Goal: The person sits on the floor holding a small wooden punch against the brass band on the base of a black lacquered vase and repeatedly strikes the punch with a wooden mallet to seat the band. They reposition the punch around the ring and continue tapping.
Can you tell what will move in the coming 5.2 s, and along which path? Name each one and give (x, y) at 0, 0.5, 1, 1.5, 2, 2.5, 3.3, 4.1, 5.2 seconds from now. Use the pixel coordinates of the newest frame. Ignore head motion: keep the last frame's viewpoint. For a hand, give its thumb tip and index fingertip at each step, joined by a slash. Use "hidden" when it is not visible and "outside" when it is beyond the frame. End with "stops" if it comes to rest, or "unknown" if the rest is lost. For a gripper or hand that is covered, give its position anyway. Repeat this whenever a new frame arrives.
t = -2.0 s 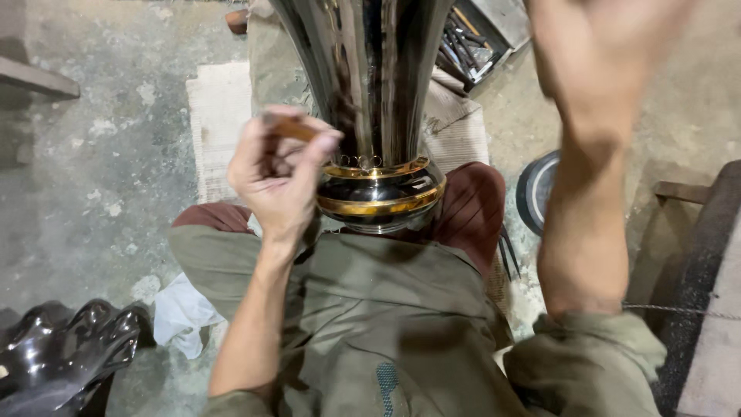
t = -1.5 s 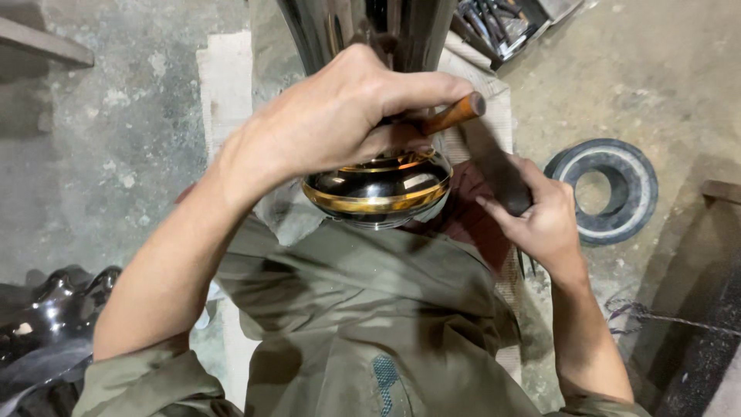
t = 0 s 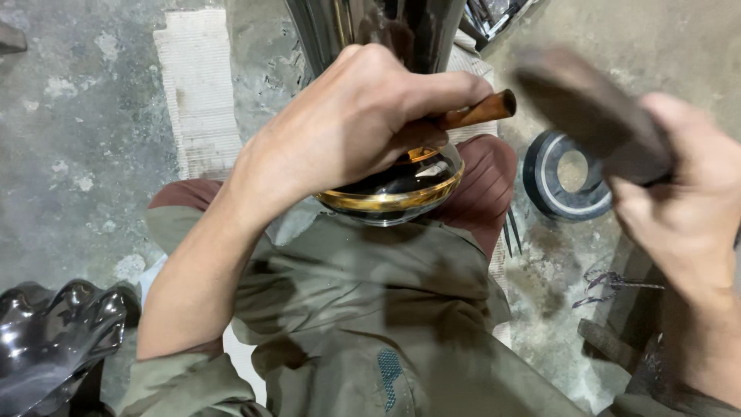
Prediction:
small orange-handled punch: (469, 115) (450, 102) (389, 104) (385, 107) (381, 109) (423, 104) (451, 132) (455, 130) (425, 108)
flat dark wooden mallet: (595, 116) (585, 85) (535, 83) (512, 72) (504, 60) (568, 89) (504, 176) (503, 153) (515, 112)
left hand: (438, 126)/(483, 93) (434, 128)/(458, 77) (403, 111)/(384, 82) (382, 117)/(371, 103) (395, 120)/(379, 92) (418, 130)/(425, 94) (436, 143)/(471, 114) (406, 127)/(479, 108) (413, 123)/(426, 80)
right hand: (614, 159)/(627, 120) (624, 140)/(610, 99) (601, 137)/(600, 72) (599, 90)/(595, 27) (602, 95)/(593, 29) (573, 135)/(579, 84) (509, 192)/(529, 165) (498, 167)/(520, 151) (573, 167)/(571, 111)

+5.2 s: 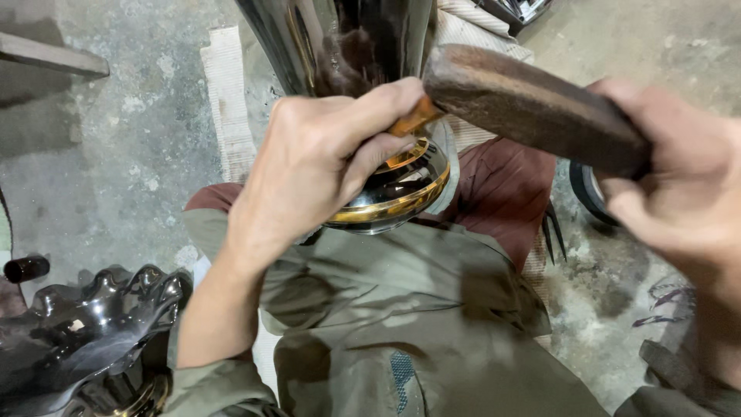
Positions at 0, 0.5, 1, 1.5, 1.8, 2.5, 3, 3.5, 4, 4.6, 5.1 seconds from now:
small orange-handled punch: (412, 119) (360, 125) (380, 118) (400, 111) (413, 107) (450, 137) (457, 95) (458, 118) (458, 127) (438, 111) (372, 121)
flat dark wooden mallet: (538, 110) (499, 73) (490, 87) (514, 88) (559, 79) (624, 151) (568, 174) (602, 157) (584, 146) (605, 103) (535, 88)
left hand: (405, 133)/(408, 91) (385, 130)/(360, 111) (379, 138)/(350, 130) (396, 134)/(382, 113) (413, 134)/(414, 102) (427, 159)/(454, 128) (440, 123)/(462, 83) (434, 133)/(479, 98) (430, 133)/(475, 106) (426, 134)/(439, 87) (390, 125)/(376, 101)
right hand: (611, 170)/(605, 106) (588, 106)/(568, 41) (641, 87)/(581, 24) (642, 104)/(588, 45) (611, 127)/(595, 64) (554, 180)/(575, 151) (533, 212)/(550, 185) (506, 201)/(533, 170) (538, 181)/(557, 155) (585, 149)/(583, 110) (587, 140)/(579, 87)

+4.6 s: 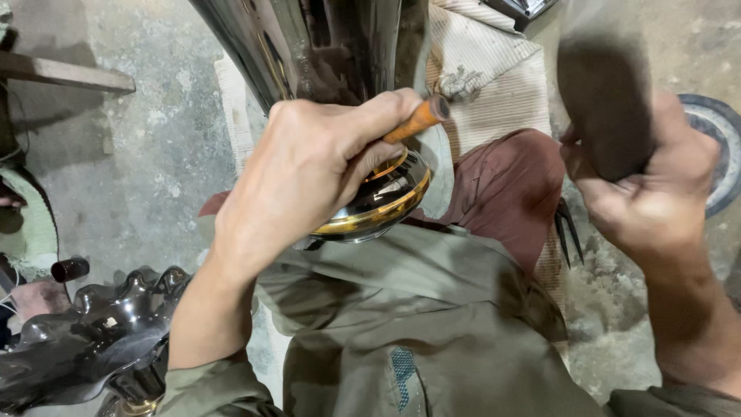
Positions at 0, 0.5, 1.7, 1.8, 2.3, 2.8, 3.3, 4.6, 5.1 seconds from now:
small orange-handled punch: (415, 123) (354, 134) (377, 130) (378, 140) (419, 121) (439, 146) (404, 120) (263, 103) (250, 103)
flat dark wooden mallet: (604, 102) (524, 91) (554, 58) (492, 103) (533, 122) (595, 162) (534, 183) (457, 279) (457, 279)
black lacquered vase with brass bands: (326, 93) (326, 93) (326, 93) (326, 93) (326, 93) (326, 93) (326, 93) hidden (215, 131)
left hand: (406, 145)/(412, 100) (373, 136)/(356, 114) (385, 144)/(375, 120) (389, 144)/(382, 121) (406, 134)/(423, 106) (413, 160)/(448, 134) (402, 140)/(418, 102) (286, 101)/(273, 94) (279, 105)/(264, 93)
right hand: (586, 150)/(581, 110) (582, 142)/(570, 88) (585, 125)/(565, 49) (589, 134)/(558, 62) (584, 140)/(570, 115) (531, 190)/(555, 171) (504, 230)/(521, 208) unknown

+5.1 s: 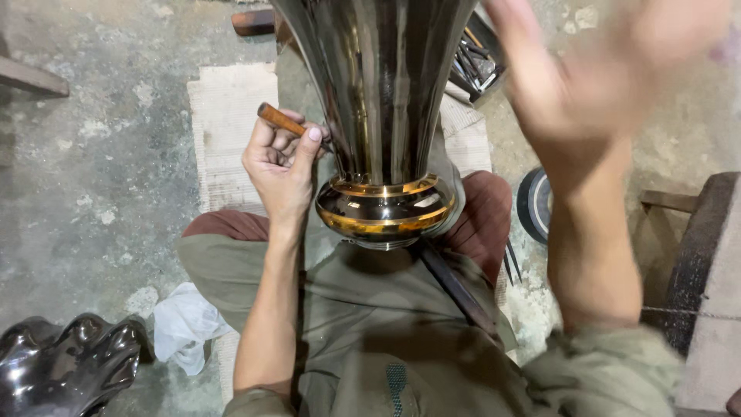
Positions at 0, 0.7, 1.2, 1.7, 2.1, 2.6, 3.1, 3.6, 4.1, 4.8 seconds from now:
small orange-handled punch: (287, 123) (420, 156) (427, 155) (444, 182) (445, 172) (429, 155) (371, 158) (381, 157) (392, 155) (432, 172)
flat dark wooden mallet: (456, 290) (483, 300) (501, 232) (607, 218) (641, 197) (632, 141) (539, 120) (489, 124) (493, 111) (547, 165)
left hand: (317, 128)/(302, 116) (410, 177)/(428, 132) (416, 176)/(435, 134) (424, 187)/(456, 165) (421, 182)/(451, 154) (418, 179)/(425, 141) (399, 168)/(378, 144) (398, 164)/(373, 145) (406, 166)/(397, 145) (421, 188)/(430, 167)

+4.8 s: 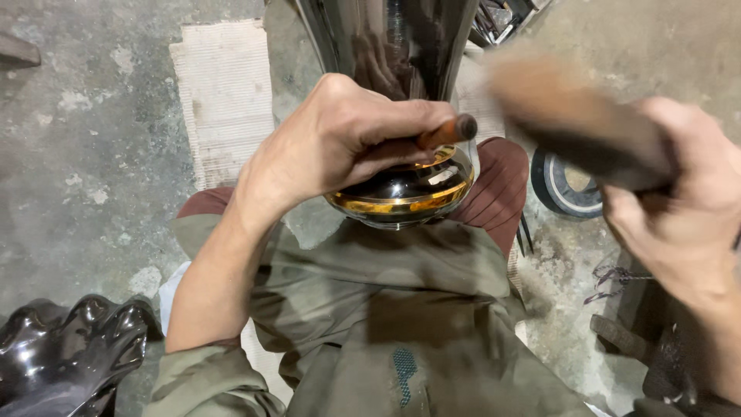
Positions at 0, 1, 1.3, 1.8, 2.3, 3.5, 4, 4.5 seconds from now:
small orange-handled punch: (442, 134) (456, 130) (467, 142) (424, 118) (376, 118) (445, 128) (453, 154) (457, 122)
flat dark wooden mallet: (581, 122) (645, 123) (544, 142) (577, 84) (531, 53) (535, 116) (542, 168) (486, 131)
left hand: (430, 153)/(440, 128) (433, 148)/(470, 113) (429, 149)/(481, 124) (419, 142)/(420, 105) (408, 130)/(379, 106) (436, 147)/(449, 108) (425, 156)/(463, 131) (425, 132)/(462, 99)
right hand: (606, 158)/(622, 109) (555, 168)/(579, 134) (584, 163)/(595, 139) (619, 137)/(613, 94) (632, 93)/(609, 43) (600, 159)/(601, 126) (558, 175)/(573, 153) (517, 171)/(526, 130)

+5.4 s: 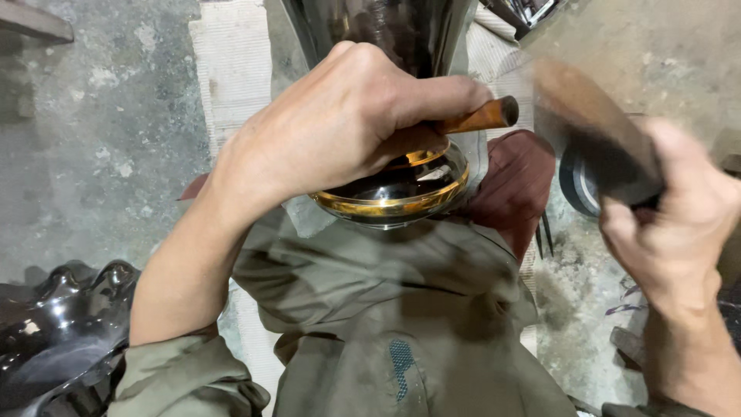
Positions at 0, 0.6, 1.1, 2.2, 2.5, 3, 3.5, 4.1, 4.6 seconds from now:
small orange-handled punch: (475, 118) (406, 97) (378, 109) (431, 107) (448, 115) (460, 143) (465, 119) (479, 180) (477, 165)
flat dark wooden mallet: (593, 133) (615, 81) (686, 36) (546, 82) (628, 111) (576, 185) (482, 144) (546, 223) (614, 212)
left hand: (444, 136)/(486, 101) (416, 119)/(414, 76) (405, 116)/(384, 88) (423, 137)/(425, 103) (419, 135)/(444, 96) (418, 143)/(459, 122) (400, 117)/(484, 96) (467, 171)/(485, 173) (439, 150)/(456, 147)
right hand: (618, 168)/(646, 145) (656, 162)/(665, 97) (650, 110)/(650, 39) (618, 156)/(618, 88) (589, 157)/(614, 111) (549, 182)/(575, 158) (488, 182)/(508, 141) (517, 193)/(550, 188) (528, 197)/(568, 187)

